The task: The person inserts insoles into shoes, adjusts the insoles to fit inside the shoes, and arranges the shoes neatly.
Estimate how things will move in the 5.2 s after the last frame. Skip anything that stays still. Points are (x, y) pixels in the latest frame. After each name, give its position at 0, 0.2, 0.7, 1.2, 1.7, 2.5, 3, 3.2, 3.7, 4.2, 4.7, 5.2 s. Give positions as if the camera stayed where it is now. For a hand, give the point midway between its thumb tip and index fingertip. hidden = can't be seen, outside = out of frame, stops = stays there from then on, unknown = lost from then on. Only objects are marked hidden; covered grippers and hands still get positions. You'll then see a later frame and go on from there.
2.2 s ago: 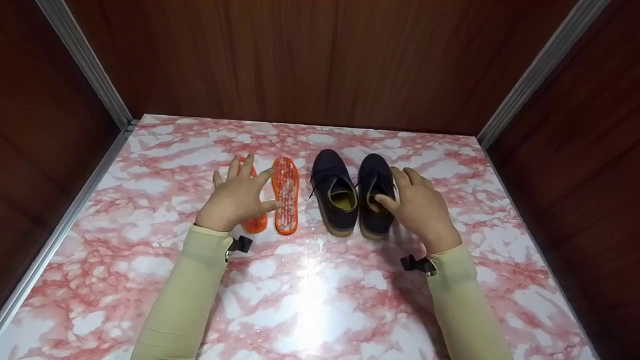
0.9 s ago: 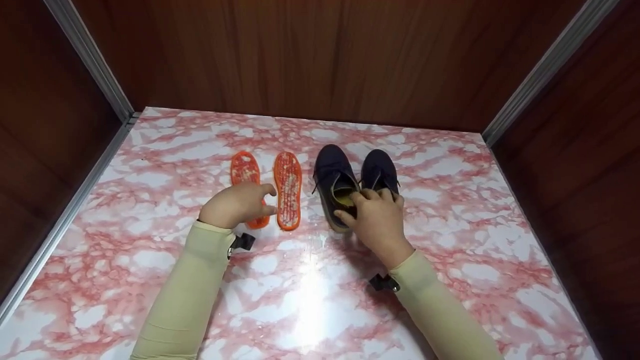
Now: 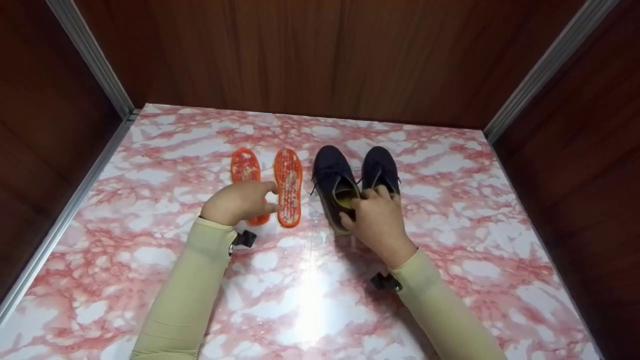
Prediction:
navy lace-up shoe: (335, 188) (335, 188) (335, 188) (336, 194) (338, 201) (339, 211) (342, 217) (344, 220) (343, 223) (341, 232) (332, 235) (323, 234)
orange patterned insole: (289, 187) (289, 187) (289, 187) (289, 187) (289, 187) (289, 187) (289, 187) (289, 187) (289, 187) (289, 187) (284, 185) (273, 182)
left hand: (284, 199) (285, 200) (285, 200) (286, 200) (286, 199) (284, 198) (283, 197) (283, 196) (282, 196) (282, 197) (288, 199) (307, 221)
right hand: (352, 209) (351, 208) (348, 205) (358, 204) (360, 209) (369, 217) (376, 217) (378, 216) (378, 219) (378, 225) (370, 227) (357, 225)

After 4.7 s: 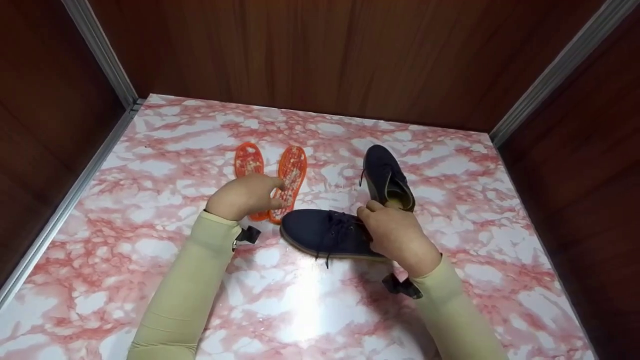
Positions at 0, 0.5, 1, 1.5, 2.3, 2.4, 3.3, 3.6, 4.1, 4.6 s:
navy lace-up shoe: (335, 234) (327, 233) (324, 233) (320, 229) (315, 227) (315, 227) (309, 227) stops
orange patterned insole: (249, 170) (249, 170) (249, 170) (249, 170) (249, 170) (249, 170) (245, 160) (239, 158) (231, 162) (232, 161)
left hand: (292, 195) (310, 219) (309, 220) (307, 218) (307, 218) (308, 218) (262, 178) (249, 182) (235, 176) (229, 178)
right hand: (374, 227) (361, 225) (365, 229) (363, 226) (357, 224) stops

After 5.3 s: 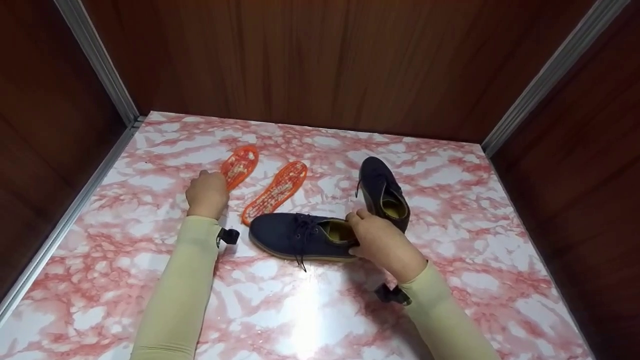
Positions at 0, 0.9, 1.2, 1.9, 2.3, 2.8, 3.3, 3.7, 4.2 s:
navy lace-up shoe: (307, 237) (308, 240) (320, 248) stops
orange patterned insole: (233, 173) (248, 160) (264, 156) (318, 164) (341, 179) (353, 185) (361, 189) (371, 189) (385, 184)
left hand: (224, 184) (240, 177) (257, 174) (305, 184) (326, 195) (337, 206) (346, 202) (355, 209) (364, 222)
right hand: (353, 233) (352, 233) (346, 219) (338, 203) (339, 199) (348, 195) (359, 187) (363, 184) (369, 186)

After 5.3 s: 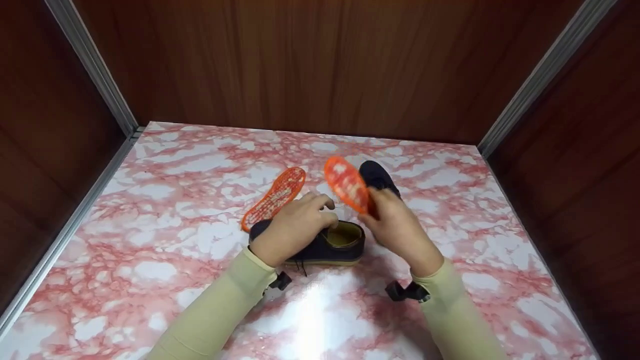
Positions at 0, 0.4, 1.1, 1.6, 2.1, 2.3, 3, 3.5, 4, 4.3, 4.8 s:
orange patterned insole: (355, 193) (352, 204) (352, 207) (354, 205) (353, 204) (352, 206) (371, 217) (359, 228) (354, 231) stops
left hand: (337, 222) (338, 227) (336, 227) (327, 224) (321, 239) stops
right hand: (368, 197) (364, 212) (365, 215) (371, 216) (369, 211) (367, 208) (386, 213) (372, 224) (361, 231) (357, 231) (364, 230)

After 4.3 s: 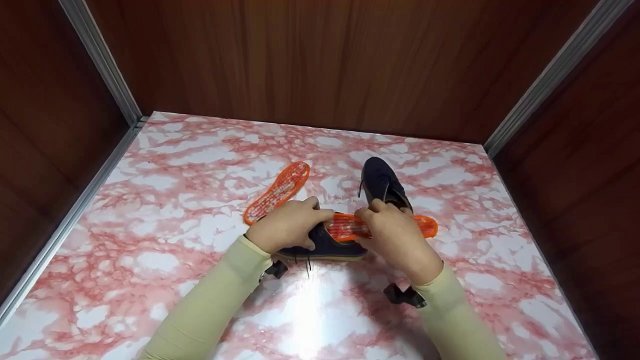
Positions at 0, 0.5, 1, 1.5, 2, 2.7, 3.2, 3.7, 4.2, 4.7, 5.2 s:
right hand: (361, 227) (368, 227) (368, 227) (362, 228) (380, 229) (368, 229) (384, 233) (381, 230) (373, 228) (375, 232) (382, 229)

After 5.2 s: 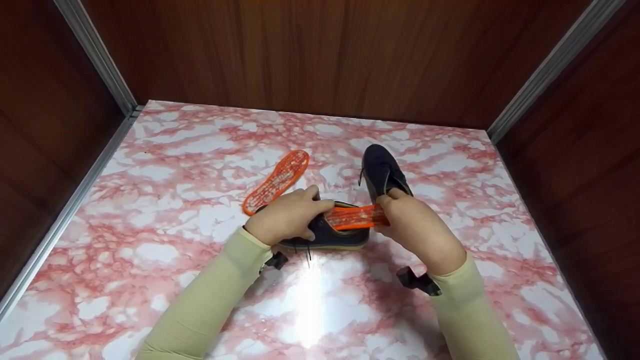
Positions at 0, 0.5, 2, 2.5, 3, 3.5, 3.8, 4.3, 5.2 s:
orange patterned insole: (350, 217) (349, 216) (349, 217) (349, 217) (349, 218) (348, 217) (348, 217) (346, 218) (337, 219)
left hand: (324, 226) (325, 226) (324, 226) (324, 226) (324, 226) (324, 226) (326, 224) (325, 225) (334, 211)
right hand: (383, 218) (378, 215) (380, 218) (380, 219) (378, 218) (378, 218) (377, 217) (372, 218) (341, 221)

